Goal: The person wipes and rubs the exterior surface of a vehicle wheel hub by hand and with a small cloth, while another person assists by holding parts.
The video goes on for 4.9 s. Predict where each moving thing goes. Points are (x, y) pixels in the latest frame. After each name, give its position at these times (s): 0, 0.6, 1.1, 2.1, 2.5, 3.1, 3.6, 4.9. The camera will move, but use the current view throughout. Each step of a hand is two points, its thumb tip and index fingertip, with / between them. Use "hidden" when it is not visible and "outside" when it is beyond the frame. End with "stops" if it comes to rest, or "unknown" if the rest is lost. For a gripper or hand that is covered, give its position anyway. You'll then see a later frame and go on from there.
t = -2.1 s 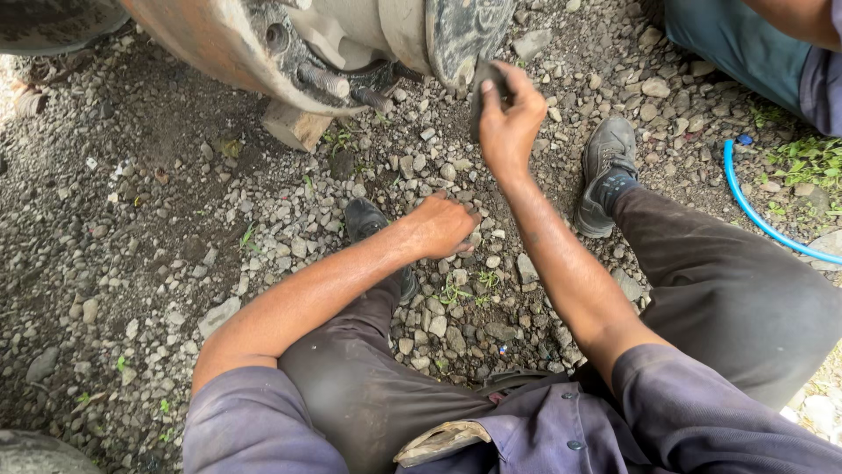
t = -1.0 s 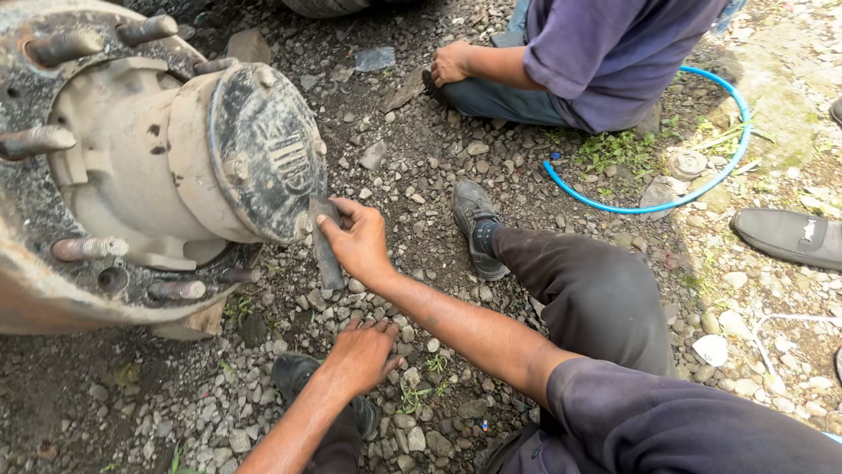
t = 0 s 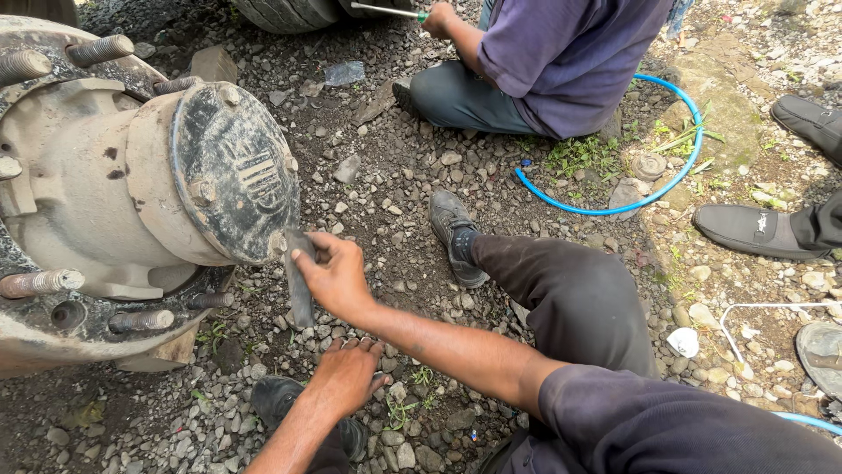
small dark grey abrasive cloth: (297, 278) (305, 264) (313, 254) (313, 243) (305, 249) (315, 209) (302, 249) hidden
left hand: (386, 381)/(375, 344) (387, 382)/(378, 347) (393, 386)/(380, 357) (388, 398)/(375, 364) (388, 399)/(377, 362) (392, 402)/(381, 362) (391, 403)/(379, 368) (389, 372)/(375, 335)
right hand: (298, 246)/(294, 233) (302, 242)/(300, 227) (303, 233)/(301, 221) (304, 236)/(287, 228) (301, 245)/(283, 231) (310, 205)/(304, 196) (303, 238)/(287, 231) unknown

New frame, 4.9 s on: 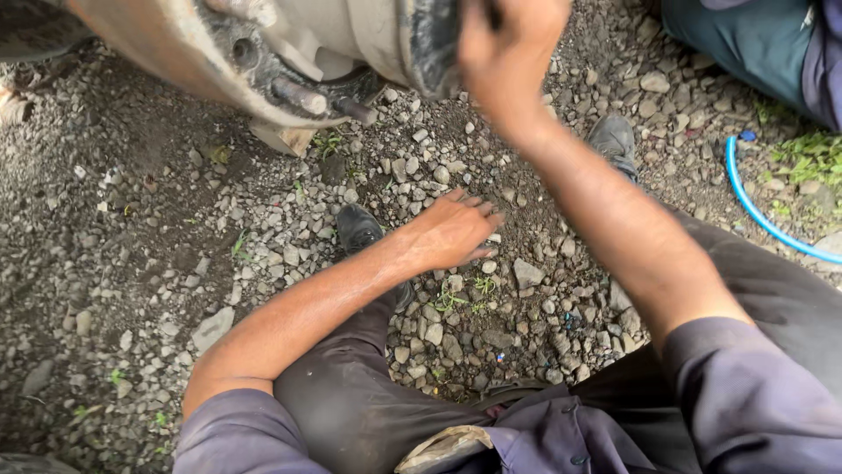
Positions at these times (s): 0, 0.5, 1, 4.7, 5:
small dark grey abrasive cloth: hidden (461, 1) (488, 9) hidden hidden
left hand: (487, 259)/(493, 218) (499, 217)/(501, 170) (453, 76)/(463, 18) (521, 21)/(524, 16) (495, 19)/(506, 6)

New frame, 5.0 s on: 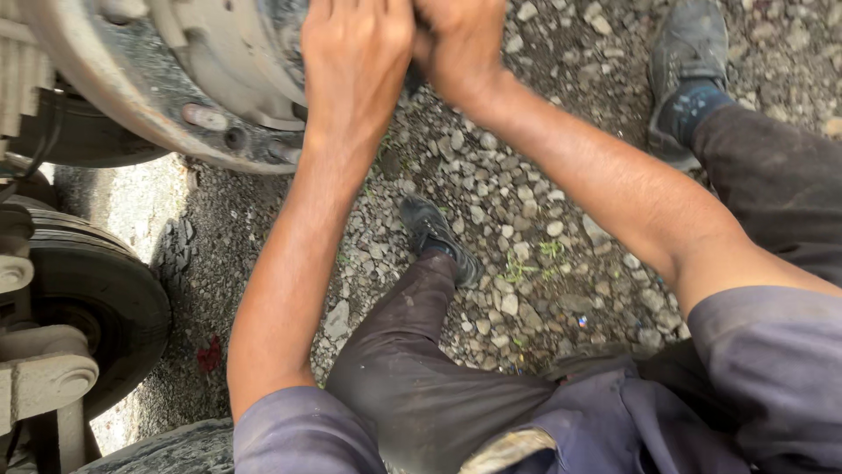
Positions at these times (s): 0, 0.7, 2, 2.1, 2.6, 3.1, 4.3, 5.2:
small dark grey abrasive cloth: hidden (413, 85) (387, 87) (390, 80) (419, 47) (422, 53) hidden hidden
left hand: (381, 29)/(383, 14) (378, 69)/(373, 34) (401, 109)/(392, 87) (398, 104)/(391, 81) (407, 65)/(404, 37) (415, 83)/(407, 54) (352, 6)/outside (399, 105)/(377, 63)

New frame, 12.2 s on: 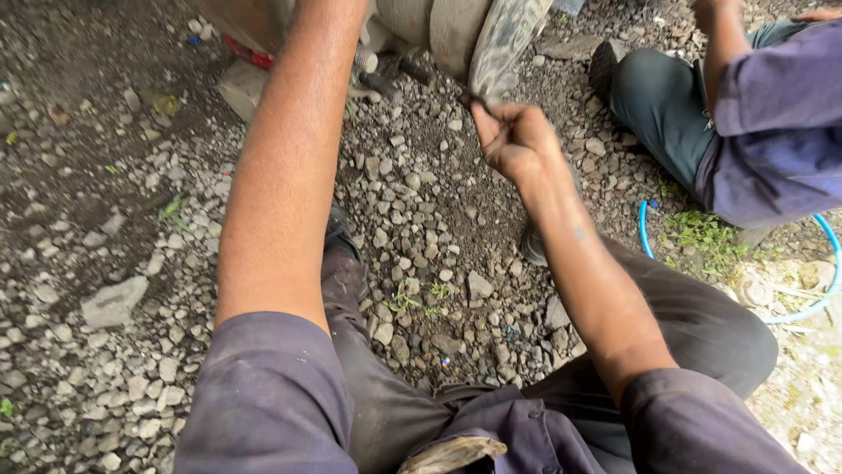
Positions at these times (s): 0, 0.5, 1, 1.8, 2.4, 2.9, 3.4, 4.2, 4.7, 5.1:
small dark grey abrasive cloth: (475, 99) (510, 114) (543, 80) (507, 121) (512, 102) (535, 103) (517, 97) (515, 87) (514, 99) (504, 90)
right hand: (496, 104)/(487, 94) (518, 120)/(511, 112) (538, 98)/(537, 80) (513, 107)/(510, 91) (516, 107)/(512, 84) (537, 100)/(540, 91) (512, 117)/(526, 88) (498, 123)/(515, 103) (506, 119)/(516, 104) (501, 114)/(506, 100)

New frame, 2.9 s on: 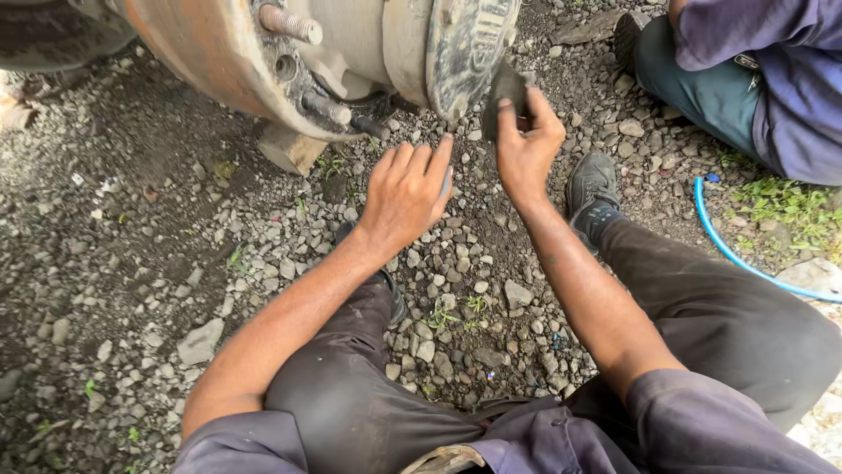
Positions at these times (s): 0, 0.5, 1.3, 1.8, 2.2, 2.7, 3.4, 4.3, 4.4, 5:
small dark grey abrasive cloth: (504, 100) (469, 107) (468, 96) (473, 106) (462, 99) (478, 87) (466, 94) (463, 91) (459, 92) (483, 108)
left hand: (447, 170)/(447, 129) (461, 170)/(463, 131) (464, 141)/(475, 104) (471, 132)/(477, 104) (466, 125)/(470, 101) (473, 101)/(479, 85) (466, 115)/(473, 97) (459, 113)/(464, 100) (459, 110)/(464, 97) (474, 108)/(477, 96)
right hand: (503, 97)/(507, 86) (472, 125)/(473, 97) (462, 134)/(474, 110) (472, 126)/(479, 109) (468, 123)/(470, 107) (474, 111)/(480, 95) (469, 116)/(475, 98) (466, 111)/(471, 100) (468, 110)/(470, 96) (471, 111)/(479, 92)

